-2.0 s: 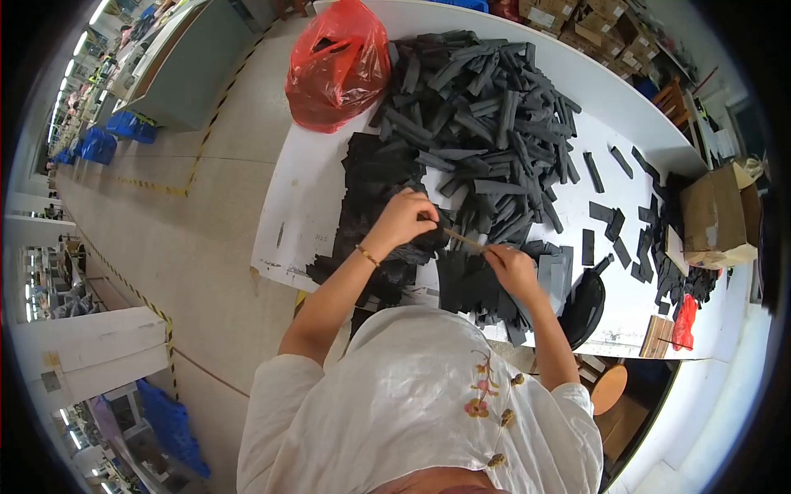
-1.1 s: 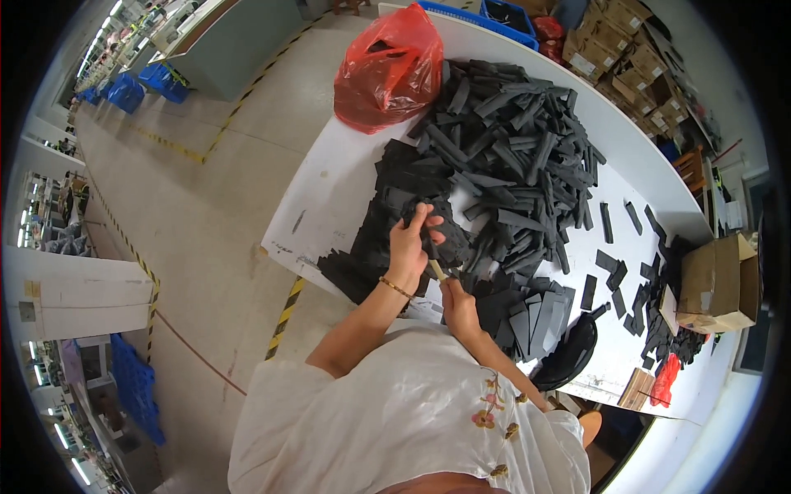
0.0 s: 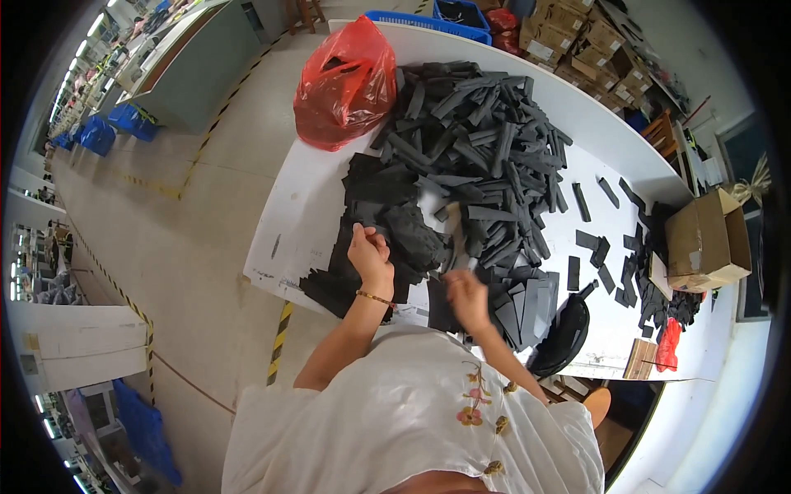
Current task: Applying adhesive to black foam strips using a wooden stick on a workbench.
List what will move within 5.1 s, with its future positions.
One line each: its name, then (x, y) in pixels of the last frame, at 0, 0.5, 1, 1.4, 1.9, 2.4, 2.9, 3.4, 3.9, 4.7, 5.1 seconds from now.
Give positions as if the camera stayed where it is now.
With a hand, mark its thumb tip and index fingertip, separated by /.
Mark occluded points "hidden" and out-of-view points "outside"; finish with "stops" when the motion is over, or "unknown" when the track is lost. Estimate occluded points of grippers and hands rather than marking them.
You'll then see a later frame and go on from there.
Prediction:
wooden stick: (456, 235) (542, 225) (506, 190) (535, 145) (498, 156) (475, 170) (483, 75) (470, 73) (462, 256) (440, 270) (411, 258)
black fabric strip: (368, 235) (387, 230) (486, 229) (473, 220) (443, 222) (434, 215) (465, 154) (409, 95) (399, 82) stops
black fabric strip: hidden hidden hidden hidden hidden hidden hidden hidden (392, 231) (411, 251) (389, 241)
left hand: (356, 223)/(371, 231) (374, 220)/(389, 230) (484, 237)/(477, 224) (460, 267)/(460, 285) (433, 206)/(436, 207) (417, 193)/(424, 208) (402, 232)/(405, 250) (402, 242)/(409, 225) (398, 235)/(397, 231) (416, 250)/(414, 248) (385, 232)/(366, 214)
right hand: (454, 275)/(448, 280) (533, 250)/(538, 245) (489, 234)/(487, 235) (502, 175)/(499, 180) (468, 205)/(465, 208) (443, 214)/(442, 212) (457, 114)/(452, 118) (448, 81)/(452, 81) (499, 276)/(494, 269) (465, 279)/(463, 269) (423, 277)/(421, 266)

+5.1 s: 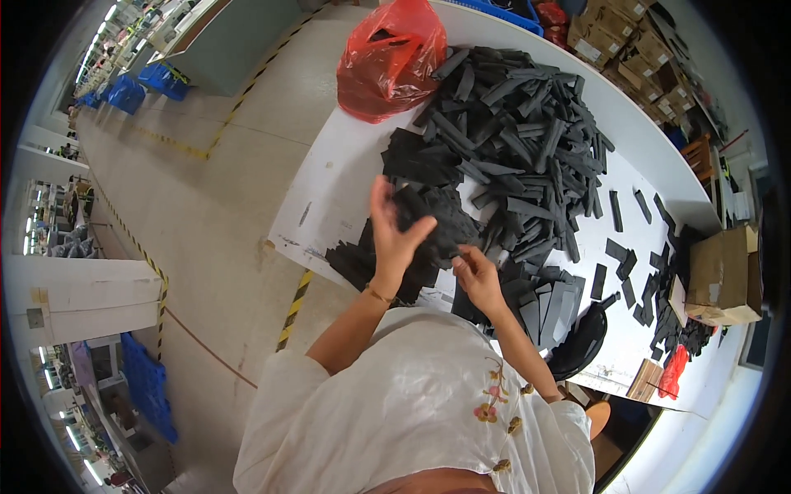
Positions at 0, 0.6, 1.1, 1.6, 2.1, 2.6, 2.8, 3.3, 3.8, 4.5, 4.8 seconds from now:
wooden stick: (445, 242) (441, 217) (440, 225) (436, 203) (435, 238) (441, 248) (430, 249) (441, 214) (444, 239) (437, 209) (441, 230)
black fabric strip: (426, 222) (435, 204) (432, 202) (431, 198) (418, 211) (425, 218) (398, 196) (435, 199) (436, 211) (428, 198) (426, 198)
left hand: (426, 213)/(408, 192) (453, 217)/(459, 216) (450, 216)/(456, 215) (449, 216)/(458, 212) (417, 175)/(426, 177) (417, 194)/(433, 197) (404, 179)/(416, 193) (439, 193)/(458, 210) (430, 188)/(454, 195) (408, 164)/(422, 171) (401, 161)/(413, 169)
right hand: (455, 263)/(454, 252) (456, 255)/(457, 254) (451, 259)/(452, 268) (455, 242)/(456, 241) (444, 266)/(443, 272) (448, 272)/(447, 278) (446, 287)/(444, 294) (452, 259)/(447, 266) (447, 262)/(444, 273) (446, 255)/(443, 261) (445, 265)/(443, 274)

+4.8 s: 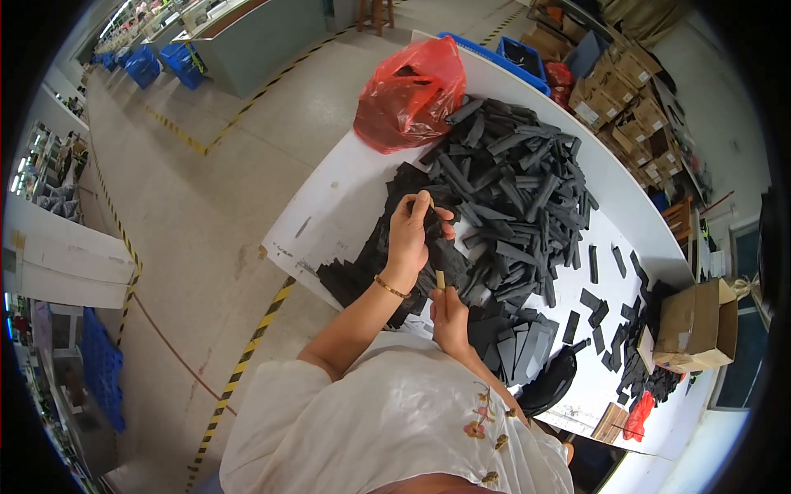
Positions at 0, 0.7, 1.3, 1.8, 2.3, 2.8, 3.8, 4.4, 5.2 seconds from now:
wooden stick: (439, 259) (425, 278) (501, 213) (469, 204) (507, 161) (541, 127) (474, 297) (440, 250) (471, 324)
black fabric strip: (434, 227) (412, 219) (408, 218) (454, 257) (453, 236) (508, 142) hidden hidden hidden
black fabric strip: hidden hidden hidden hidden hidden hidden (456, 273) (443, 260) (440, 261)
left hand: (418, 190)/(426, 200) (415, 197)/(422, 210) (403, 196)/(413, 206) (461, 262)/(467, 256) (428, 266)/(432, 280) (416, 254)/(417, 256) (453, 269)/(453, 266) (446, 245)/(453, 248) (434, 208)/(443, 218)
right hand: (439, 292)/(435, 300) (437, 312)/(433, 321) (460, 259)/(461, 256) (465, 247)/(461, 249) (480, 196)/(473, 201) (528, 149)/(523, 155) (488, 317)/(491, 305) (448, 291)/(447, 289) (484, 359)/(488, 363)

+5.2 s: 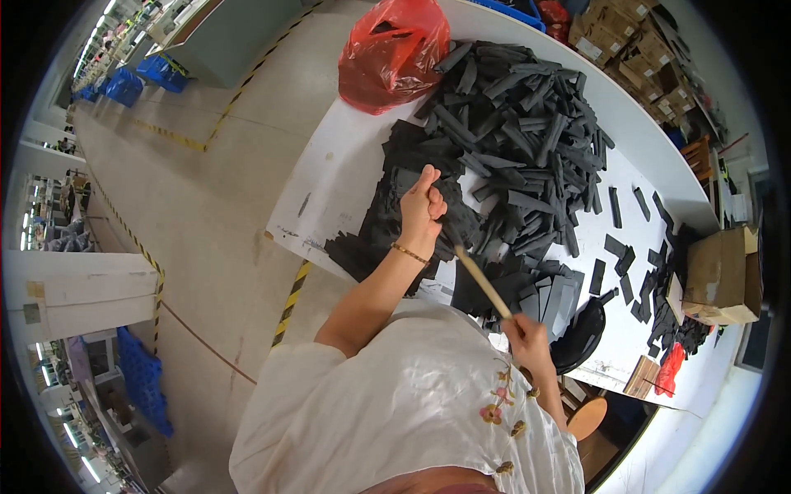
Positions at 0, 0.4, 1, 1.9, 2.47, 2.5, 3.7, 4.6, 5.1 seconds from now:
wooden stick: (484, 285) (525, 189) (507, 176) (519, 184) (488, 254) (485, 251) (455, 263) (451, 264) (485, 270)
black fabric strip: (442, 222) (431, 203) (486, 230) hidden hidden hidden hidden hidden hidden
black fabric strip: hidden hidden hidden (431, 233) (442, 237) (443, 237) (432, 205) hidden hidden
left hand: (427, 166)/(439, 175) (429, 182)/(437, 191) (487, 234)/(481, 247) (435, 238)/(439, 236) (453, 231)/(453, 225) (457, 233)/(456, 228) (437, 185)/(439, 194) (396, 176)/(400, 186) (423, 175)/(430, 187)
right hand: (502, 323)/(507, 326) (483, 230)/(481, 228) (499, 217)/(497, 223) (530, 224)/(526, 222) (512, 273)/(513, 264) (507, 269)/(508, 261) (468, 291)/(466, 294) (472, 296)/(476, 291) (486, 304)/(489, 302)

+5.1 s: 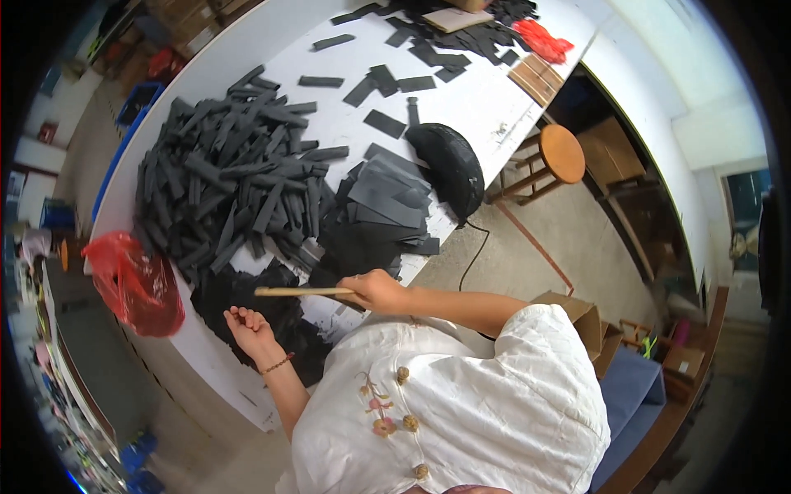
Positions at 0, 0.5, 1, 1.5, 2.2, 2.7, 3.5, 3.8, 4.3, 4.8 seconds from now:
wooden stick: (307, 291) (533, 162) (497, 193) (496, 169) (495, 147) (486, 149) (499, 158) (540, 173) (303, 153) (209, 273)
black fabric strip: hidden hidden hidden (518, 135) (518, 135) (508, 138) (532, 126) (547, 151) (388, 31) (131, 319)
left hand: (223, 311)/(233, 310) (252, 264)/(265, 267) (442, 130)/(439, 125) (499, 134)/(499, 119) (483, 133)/(477, 120) (475, 136)/(462, 124) (503, 131)/(507, 119) (517, 139)/(520, 125) (357, 196)/(336, 169) (263, 302)/(269, 300)
right hand: (344, 297)/(343, 292) (512, 191)/(514, 191) (497, 209)/(496, 212) (481, 160)/(478, 161) (486, 152)/(486, 153) (478, 158)/(480, 160) (496, 158)/(496, 160) (528, 189)/(528, 185) (388, 173)/(378, 177) (257, 275)/(256, 263)

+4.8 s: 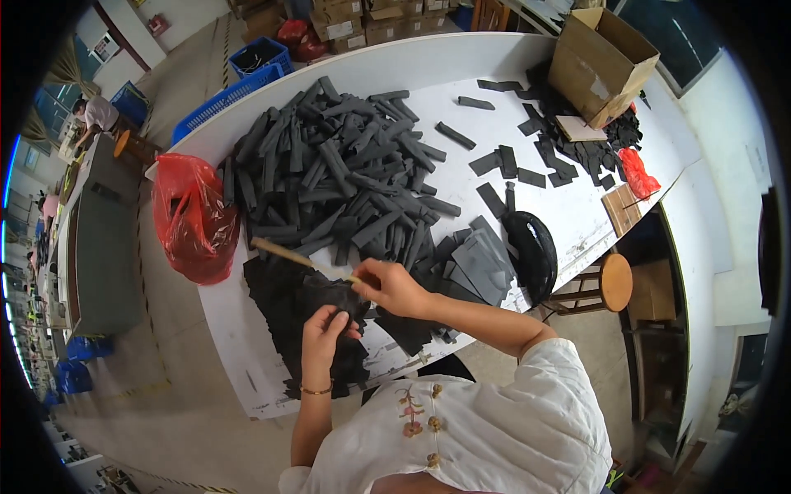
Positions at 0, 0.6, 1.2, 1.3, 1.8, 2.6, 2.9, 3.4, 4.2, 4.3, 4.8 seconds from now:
wooden stick: (307, 262) (346, 284) (479, 92) (427, 110) (311, 241) (306, 256) (249, 230) (337, 225) (370, 240) (370, 240) (334, 263)
black fabric strip: (350, 304) (535, 301) (525, 224) (465, 285) (248, 475) (236, 449) (226, 380) (199, 180) hidden hidden hidden
black fabric strip: hidden hidden hidden hidden hidden hidden hidden (335, 298) (315, 289) (310, 289) (262, 303)
left hand: (344, 313)/(348, 313) (385, 300)/(376, 277) (419, 321)/(425, 336) (385, 310)/(395, 321) (321, 298)/(327, 293) (340, 332)/(352, 331) (323, 347)/(336, 358) (344, 307)/(343, 303) (311, 289)/(308, 285) (302, 288)/(300, 284) (251, 302)/(249, 297)
right hand: (355, 288)/(357, 276) (397, 294)/(393, 291) (444, 166)/(444, 176) (431, 184)/(431, 193) (340, 301)/(346, 301) (320, 308)/(331, 308) (287, 258)/(297, 256) (372, 242)/(373, 238) (411, 254)/(402, 242) (408, 252)/(402, 240) (395, 267)/(386, 259)

